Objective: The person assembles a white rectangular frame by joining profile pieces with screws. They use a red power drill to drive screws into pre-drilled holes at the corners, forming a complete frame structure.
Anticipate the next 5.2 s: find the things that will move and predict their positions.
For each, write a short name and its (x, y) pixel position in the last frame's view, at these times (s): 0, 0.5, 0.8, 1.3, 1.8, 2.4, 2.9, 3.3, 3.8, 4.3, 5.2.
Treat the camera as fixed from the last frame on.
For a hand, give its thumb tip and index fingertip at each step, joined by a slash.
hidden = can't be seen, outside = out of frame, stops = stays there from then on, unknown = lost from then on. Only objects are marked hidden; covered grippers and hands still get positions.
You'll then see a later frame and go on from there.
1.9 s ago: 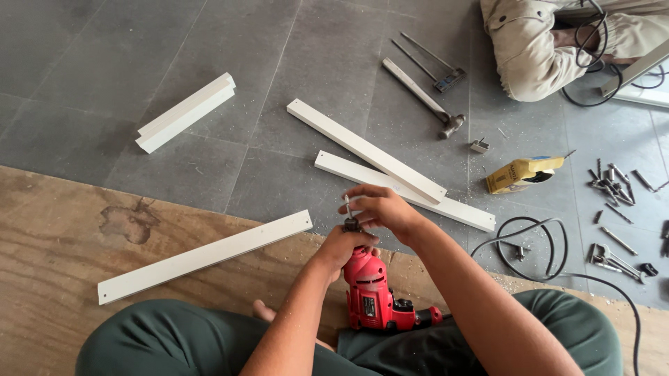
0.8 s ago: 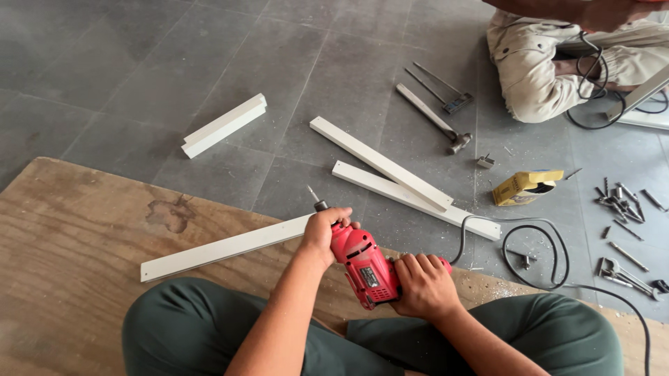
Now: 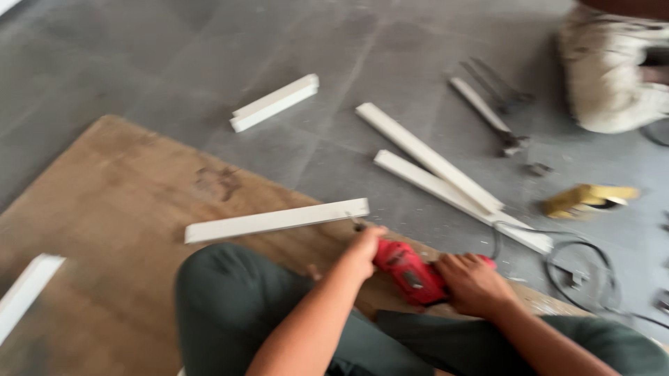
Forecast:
red power drill: (410, 272) (435, 274) stops
long white profile bar: (277, 220) (277, 220) (274, 217) (317, 123) (295, 106) (299, 145) (305, 156) (297, 187) (296, 196) (299, 190) (280, 192)
white three-sided frame: (21, 303) (21, 303) outside outside outside outside (73, 168) (63, 120) (96, 121) (259, 91) (489, 67)
left hand: (392, 217)/(394, 226) (110, 246)/(72, 247) (78, 285)/(26, 277) (39, 221)/(32, 211) (47, 61)/(37, 28) (82, 78)/(8, 27) (150, 95)/(167, 99) (227, 97)/(230, 94) (250, 107)/(259, 79) (202, 115)/(219, 92) (169, 125)/(188, 103)
right hand: (447, 294)/(436, 264) (446, 248)/(429, 222) (312, 240)/(307, 208) (338, 167)/(354, 144) (287, 150)/(303, 138) (288, 179)/(315, 161) (286, 175)/(313, 151) (275, 176)/(305, 158) (285, 190)/(302, 159) (343, 213)/(352, 157) (578, 203)/(576, 204)

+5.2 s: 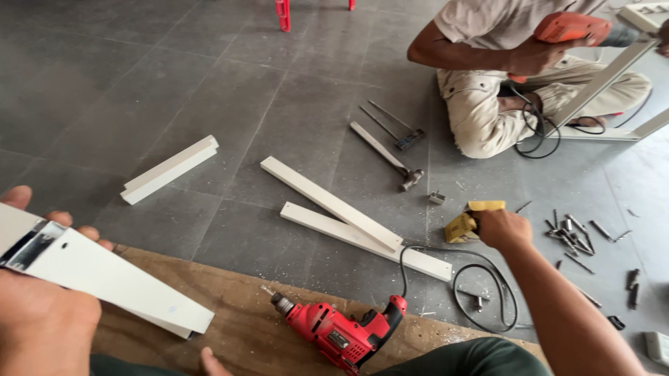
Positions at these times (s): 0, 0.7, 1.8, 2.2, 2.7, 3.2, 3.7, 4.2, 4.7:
long white profile bar: (131, 282) (142, 281) (170, 281) (151, 282) (118, 272) (129, 271) (155, 286) (157, 295) (158, 296)
white three-sided frame: (16, 235) outside outside outside (46, 216) (105, 252) outside outside outside
long silver screw: hidden hidden hidden (153, 225) (148, 231) (134, 235) (153, 220) (154, 261) (160, 253)
left hand: outside/(23, 196) (4, 219)/(51, 186) (64, 208)/(96, 180) (32, 220)/(65, 188) (32, 215)/(62, 188) (92, 216)/(122, 190) (27, 224)/(64, 190) (52, 229)/(86, 193) (60, 230)/(92, 194)
right hand: (479, 223)/(478, 223) (495, 195)/(494, 194) (191, 268)/(193, 226) (132, 294)/(147, 246) (135, 298)/(141, 260) (141, 276)/(141, 240) (179, 249)/(161, 221) (180, 280)/(163, 255) (180, 266)/(165, 245)

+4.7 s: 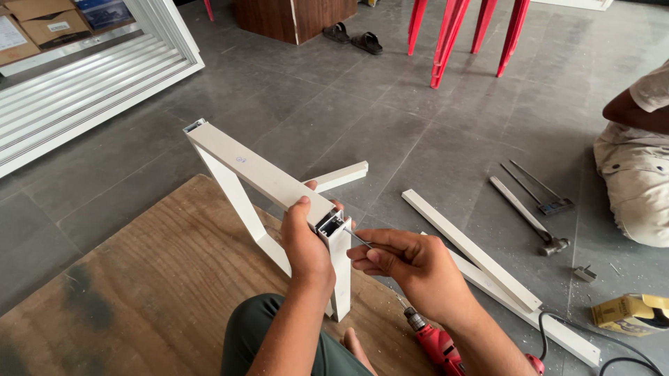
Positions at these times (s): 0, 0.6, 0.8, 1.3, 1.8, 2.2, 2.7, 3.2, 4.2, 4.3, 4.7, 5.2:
red power drill: (444, 352) (444, 352) (444, 352) (444, 352) (444, 352) (444, 352) (444, 352) (444, 352) (485, 328) (482, 337) stops
long white profile bar: (341, 272) (345, 271) (344, 272) (347, 264) (355, 256) (355, 254) (354, 257) (348, 265) (345, 259) stops
long silver screw: (359, 238) (359, 241) (359, 241) (361, 242) (367, 240) (366, 237) (367, 235) (363, 235) (353, 221) stops
left hand: (301, 201)/(316, 183) (305, 204)/(317, 183) (305, 204)/(317, 185) (312, 204)/(321, 186) (319, 205)/(327, 188) (319, 204)/(330, 186) (318, 202)/(329, 188) (314, 195)/(326, 181) (307, 185)/(319, 175) (307, 185)/(320, 177) (304, 186)/(318, 177) (304, 186)/(320, 182)
right hand: (374, 252)/(360, 234) (367, 257)/(362, 230) (367, 256)/(359, 228) (368, 258)/(370, 241) (376, 254)/(380, 242) (375, 251)/(379, 241) (374, 245)/(379, 246) (408, 305)/(409, 261) (518, 367)/(500, 312) (517, 367)/(501, 312) (517, 373)/(505, 322) (516, 372)/(509, 322)

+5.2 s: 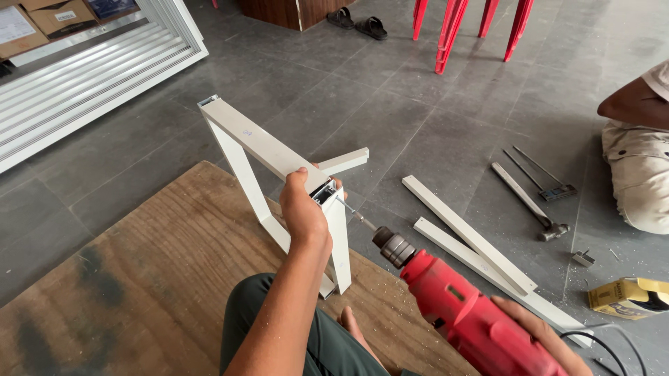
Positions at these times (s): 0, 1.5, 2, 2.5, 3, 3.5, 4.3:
red power drill: (470, 319) (449, 300) (448, 298) (455, 295) (461, 287) (521, 252) (513, 239)
long white profile bar: (339, 243) (343, 248) (340, 246) (338, 240) (336, 242) (371, 224) (367, 232)
white three-sided frame: (238, 165) (240, 163) (239, 163) (239, 165) (238, 148) (231, 168) (229, 172)
long silver screw: (348, 207) (344, 207) (341, 204) (342, 200) (345, 200) (391, 190) (385, 191)
left hand: (301, 170)/(318, 166) (303, 173)/(324, 173) (300, 171)/(321, 171) (291, 170)/(331, 184) (300, 216)/(327, 178) (359, 214)/(370, 179) (362, 213)/(367, 180)
right hand: (507, 350)/(502, 303) (463, 350)/(476, 281) (460, 346)/(472, 276) (464, 346)/(475, 271) (482, 346)/(486, 269) (565, 298)/(533, 237) (564, 281)/(528, 223)

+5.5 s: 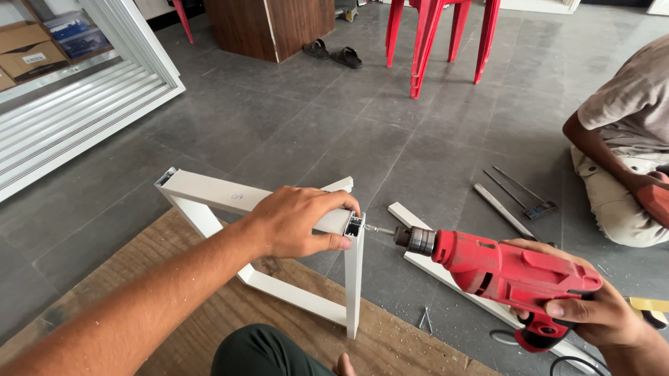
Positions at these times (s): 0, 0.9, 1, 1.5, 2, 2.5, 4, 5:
red power drill: (502, 272) (502, 273) (507, 267) (499, 283) (429, 362) outside stops
long white profile bar: (353, 280) (356, 273) (356, 274) (356, 275) (349, 269) (360, 223) (346, 274) (318, 281)
white three-sided frame: (207, 221) (207, 219) (208, 218) (207, 219) (196, 218) (191, 188) (243, 198) (255, 214)
left hand: (350, 250)/(350, 215) (347, 246)/(353, 215) (348, 245)/(354, 212) (338, 249)/(352, 213) (325, 253)/(336, 210) (348, 256)/(375, 231) (332, 218)/(340, 197) (273, 231)/(279, 201)
right hand: (556, 314)/(511, 251) (547, 328)/(513, 247) (551, 319)/(516, 241) (545, 329)/(506, 259) outside/(430, 342) (408, 332)/(403, 316) (321, 293)/(344, 265) (627, 312)/(618, 311)

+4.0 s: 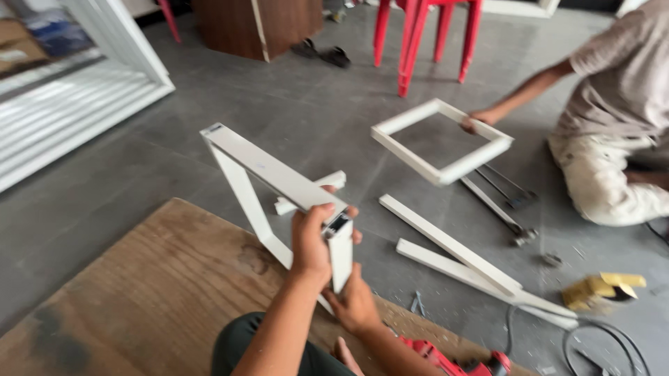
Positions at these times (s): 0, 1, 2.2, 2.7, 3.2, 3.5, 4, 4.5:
long white profile bar: (341, 261) (315, 266) (336, 267) (339, 270) stops
white three-sided frame: (240, 188) (253, 202) (241, 186) (234, 189) (231, 193) stops
long silver screw: hidden hidden (522, 297) (353, 245) (359, 253) stops
left hand: (328, 205)/(334, 186) (271, 218)/(275, 191) (302, 217)/(308, 184) (314, 215)/(317, 186) stops
right hand: (317, 281)/(338, 254) (602, 291)/(594, 291) (510, 274)/(515, 272) (376, 247)/(375, 239) (382, 266)/(385, 259) (380, 265)/(383, 259) (365, 271)/(370, 267) (365, 267)/(369, 266)

